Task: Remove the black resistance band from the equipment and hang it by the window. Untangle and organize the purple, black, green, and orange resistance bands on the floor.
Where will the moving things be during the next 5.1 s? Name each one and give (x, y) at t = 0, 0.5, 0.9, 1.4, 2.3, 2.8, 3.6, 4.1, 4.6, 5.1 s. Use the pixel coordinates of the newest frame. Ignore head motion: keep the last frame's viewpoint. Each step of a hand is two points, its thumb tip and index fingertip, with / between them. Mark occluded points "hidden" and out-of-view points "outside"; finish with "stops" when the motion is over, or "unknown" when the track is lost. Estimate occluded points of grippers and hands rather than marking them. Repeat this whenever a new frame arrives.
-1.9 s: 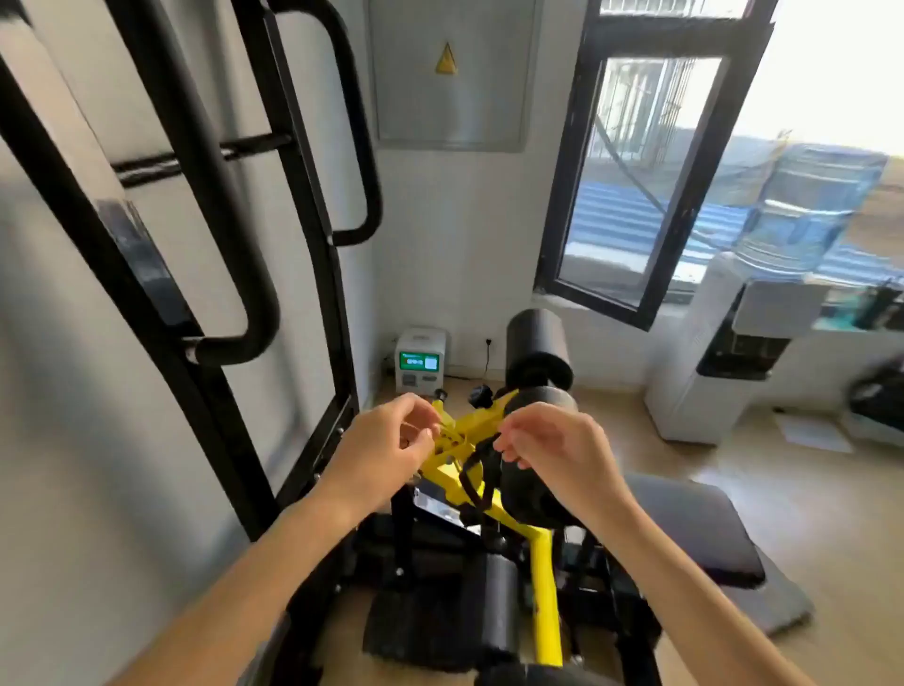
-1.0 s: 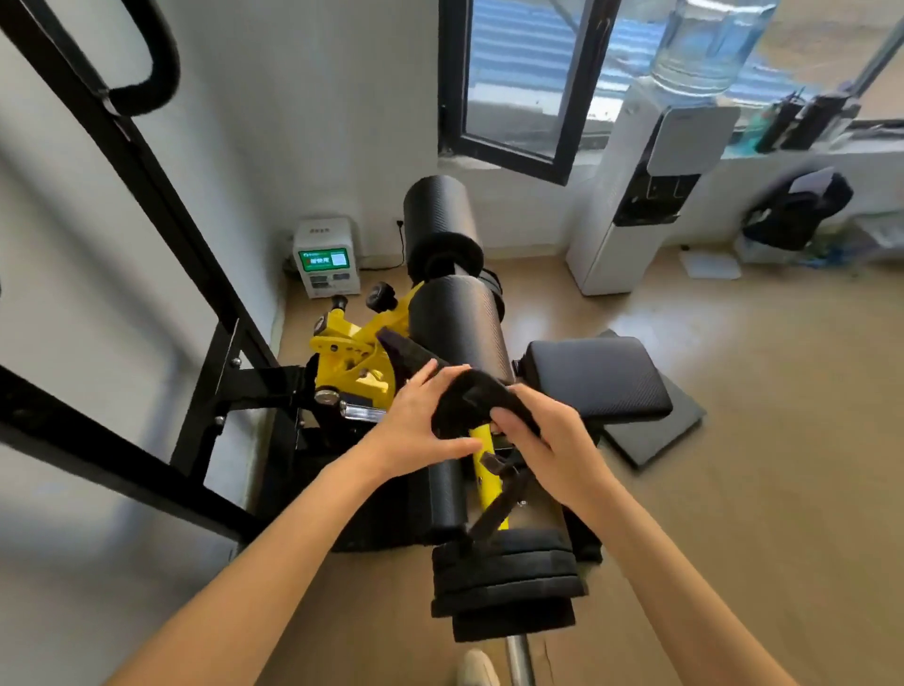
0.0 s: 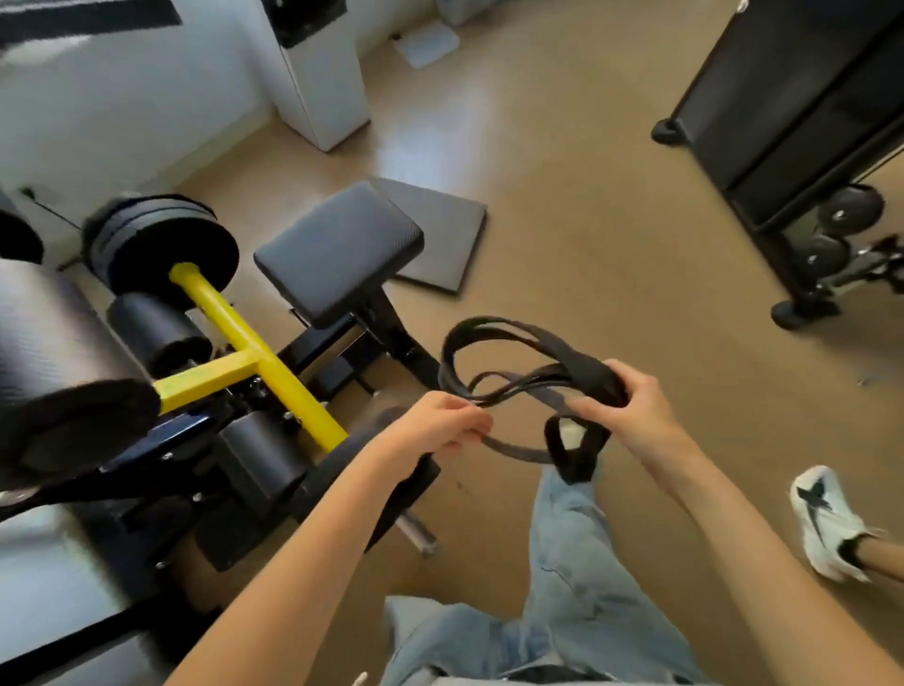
black resistance band: (544, 385) (669, 201) (672, 86) outside outside outside outside outside outside outside
left hand: (484, 407)/(491, 416) (560, 207)/(571, 210) outside outside outside outside outside outside outside outside
right hand: (562, 401)/(567, 382) (705, 121)/(712, 124) outside outside outside outside outside outside outside outside

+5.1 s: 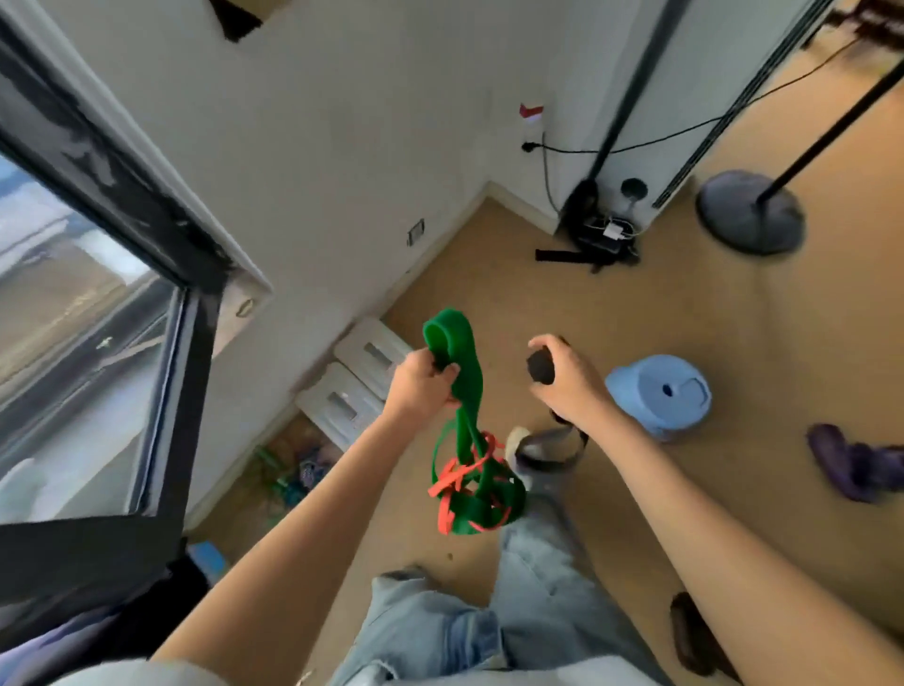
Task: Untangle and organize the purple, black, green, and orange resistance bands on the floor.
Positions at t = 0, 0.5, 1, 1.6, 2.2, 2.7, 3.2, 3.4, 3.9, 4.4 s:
black resistance band: (545, 410) (516, 340) (544, 365) stops
tangled green and orange resistance bands: (470, 453) (501, 344) (490, 342) stops
tangled purple and black resistance bands: (857, 464) (857, 464) (857, 464) (857, 464) (857, 464) outside outside outside (734, 299) (627, 281)
left hand: (448, 369)/(449, 369) (541, 304)/(535, 306) (677, 303)/(682, 311) outside outside (876, 426)/(875, 417) outside outside (696, 283)/(703, 293) (638, 256)/(618, 261)
right hand: (529, 381)/(528, 345) (584, 305)/(578, 291) (802, 396)/(790, 389) outside outside (886, 457)/(880, 457) outside outside (759, 268)/(773, 274) (608, 239)/(627, 237)

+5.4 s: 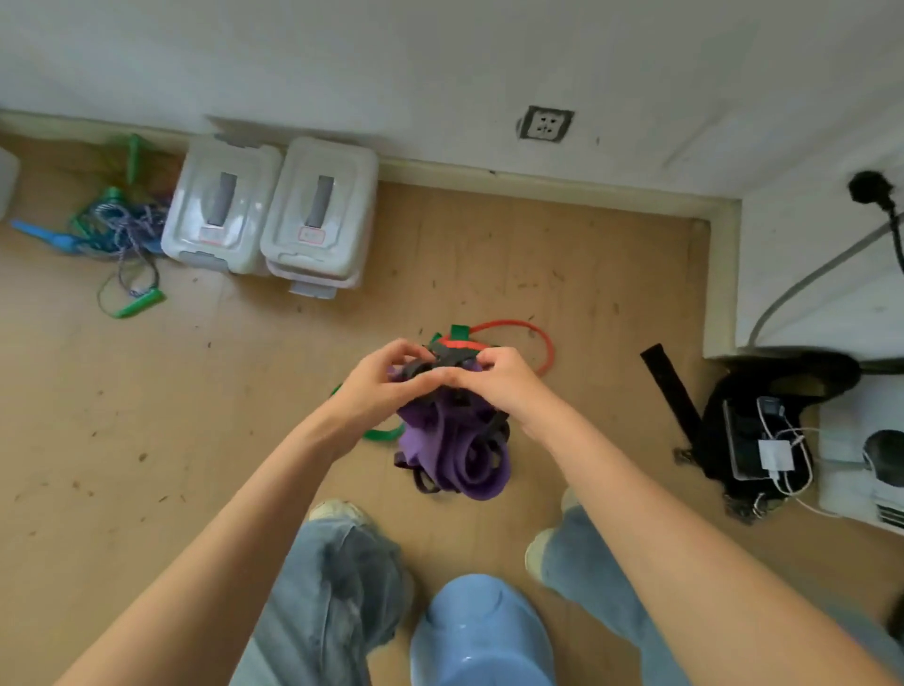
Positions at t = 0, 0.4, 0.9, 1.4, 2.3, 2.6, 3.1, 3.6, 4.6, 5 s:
tangled purple and black resistance bands: (455, 431) (470, 389) (478, 379) (501, 466) (469, 471) (560, 488) (527, 486) (518, 489) (527, 534) (507, 458)
left hand: (446, 372)/(437, 366) (431, 338)/(432, 342) (412, 302)/(413, 322) (506, 450)/(487, 441) (435, 385)/(441, 386) (458, 406)/(470, 360) (502, 393)/(528, 418) (504, 448)/(518, 389) (506, 485)/(511, 414) (514, 435)/(510, 446)
right hand: (426, 372)/(453, 385) (456, 356)/(462, 360) (510, 333)/(513, 353) (551, 379)/(542, 422) (490, 438)/(495, 417) (552, 459)/(545, 443) (549, 471)/(565, 424) (554, 481)/(552, 443) (574, 486)/(574, 499) (595, 423)/(613, 365)

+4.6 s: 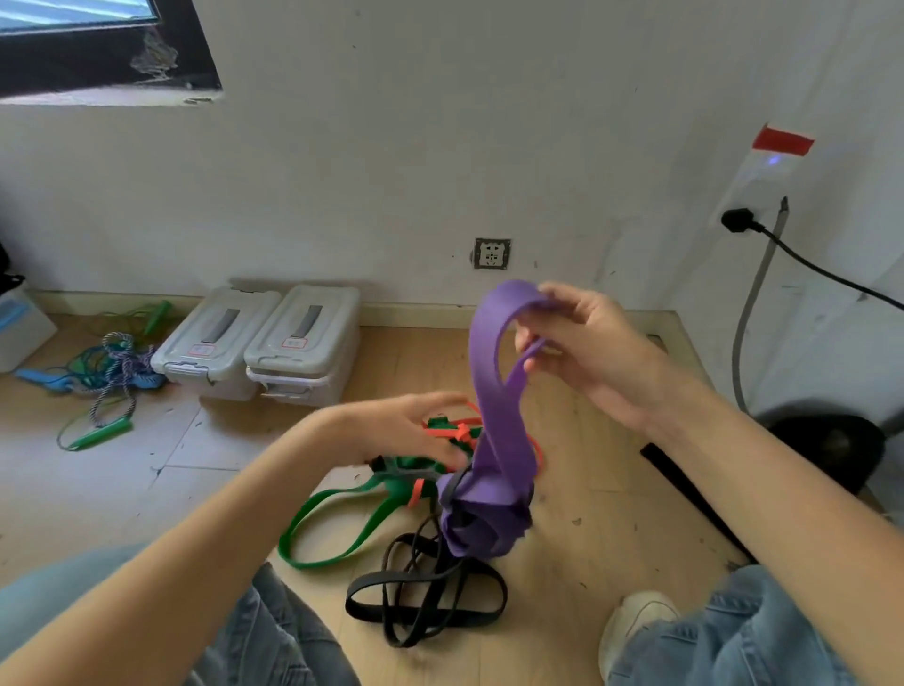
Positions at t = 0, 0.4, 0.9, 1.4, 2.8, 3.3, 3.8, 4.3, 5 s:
tangled purple and black resistance bands: (492, 460) (483, 480) (472, 428) (481, 457) (500, 484) (457, 464) (541, 402) (443, 453) (518, 399)
left hand: (473, 461)/(475, 404) (481, 423)/(477, 437) (499, 380)/(474, 396) (412, 386)/(421, 383) (479, 447)/(477, 459) (504, 322)/(520, 324) (506, 460)/(505, 405) (440, 315)/(453, 345) (495, 431)/(497, 407)
right hand: (514, 311)/(516, 321) (564, 386)/(566, 330) (531, 329)/(519, 318) (556, 317)/(548, 296) (537, 327)/(542, 322) (483, 390)/(484, 388) (575, 300)/(592, 326) (511, 385)/(495, 409) (552, 344)/(546, 346)

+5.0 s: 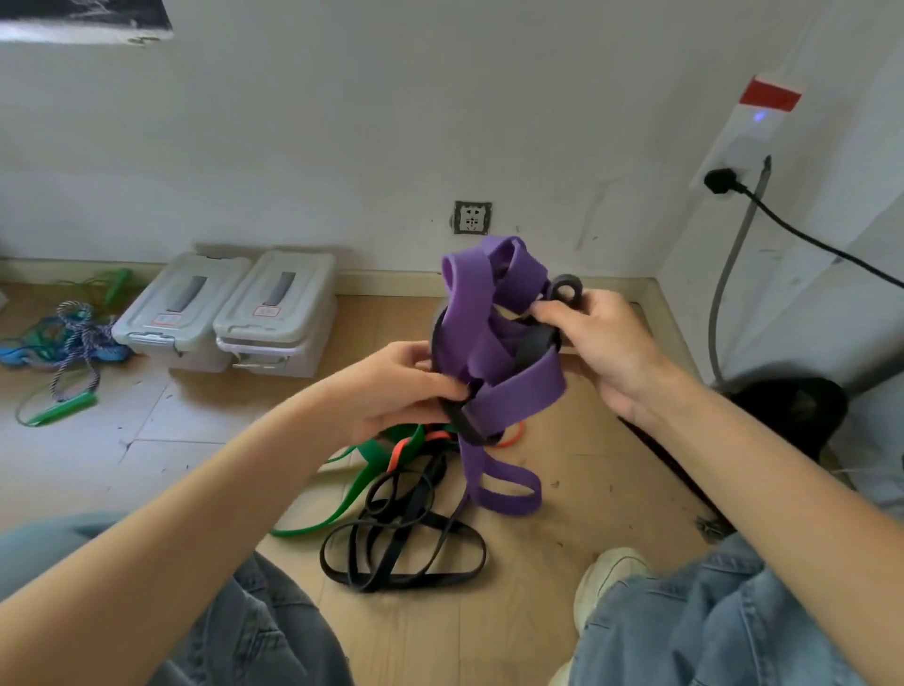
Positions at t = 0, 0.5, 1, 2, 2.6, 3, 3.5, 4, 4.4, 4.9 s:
tangled purple and black resistance bands: (494, 361) (507, 409) (450, 454) (466, 475) (523, 438) (504, 440) (451, 453) (460, 411) (450, 389) (472, 375)
left hand: (471, 393)/(474, 369) (473, 425)/(473, 325) (487, 371)/(484, 339) (447, 448)/(442, 453) (504, 399)/(539, 429) (454, 268)/(494, 291) (467, 309)/(482, 322) (467, 365)/(473, 340) (421, 241)/(438, 286) (464, 342)/(473, 382)
right hand: (530, 303)/(524, 305) (530, 310)/(535, 297) (464, 420)/(447, 370) (511, 288)/(509, 279) (502, 276)/(493, 302) (462, 439)/(449, 420) (477, 420)/(456, 390) (515, 261)/(505, 276) (479, 349)/(477, 347) (508, 295)/(502, 306)

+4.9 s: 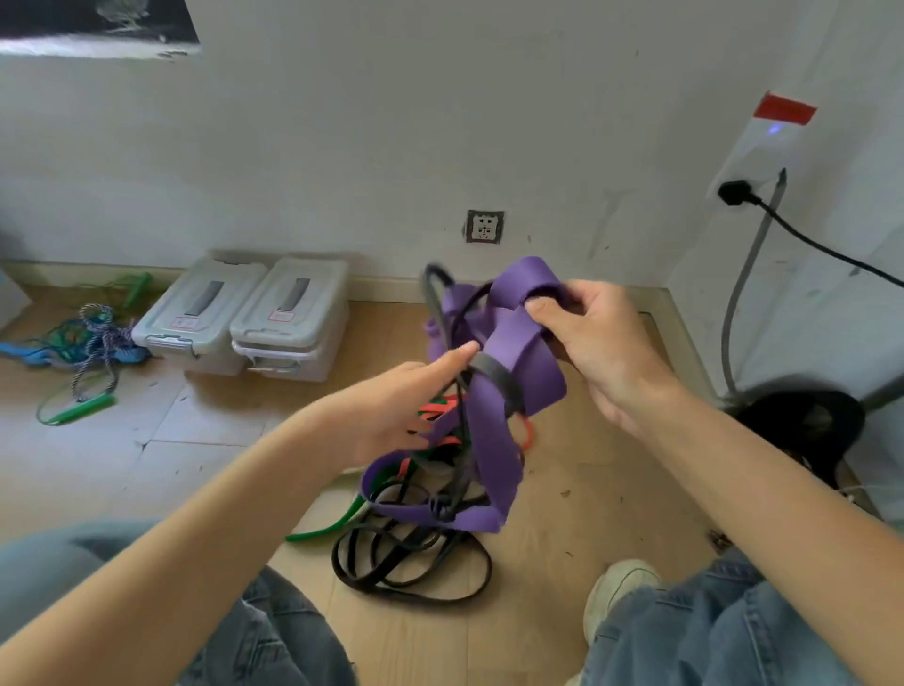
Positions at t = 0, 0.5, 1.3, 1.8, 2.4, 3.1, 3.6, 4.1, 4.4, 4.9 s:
tangled purple and black resistance bands: (487, 382) (491, 398) (501, 424) (512, 460) (503, 489) (484, 427) (455, 439) (456, 443) (496, 432) (491, 396)
left hand: (481, 349)/(488, 389) (435, 420)/(461, 401) (335, 377)/(335, 359) (414, 231)/(431, 271) (524, 469)/(528, 442) (515, 440)/(522, 408) (508, 399)/(516, 356) (478, 307)/(489, 327) (508, 395)/(487, 375) (397, 374)/(403, 336)
right hand: (524, 303)/(517, 314) (552, 287)/(548, 277) (593, 264)/(587, 265) (564, 368)/(572, 324) (530, 280)/(518, 282) (548, 242)/(536, 262) (500, 295)/(492, 286) (449, 394)/(449, 387) (509, 330)/(515, 338) (538, 278)/(545, 281)

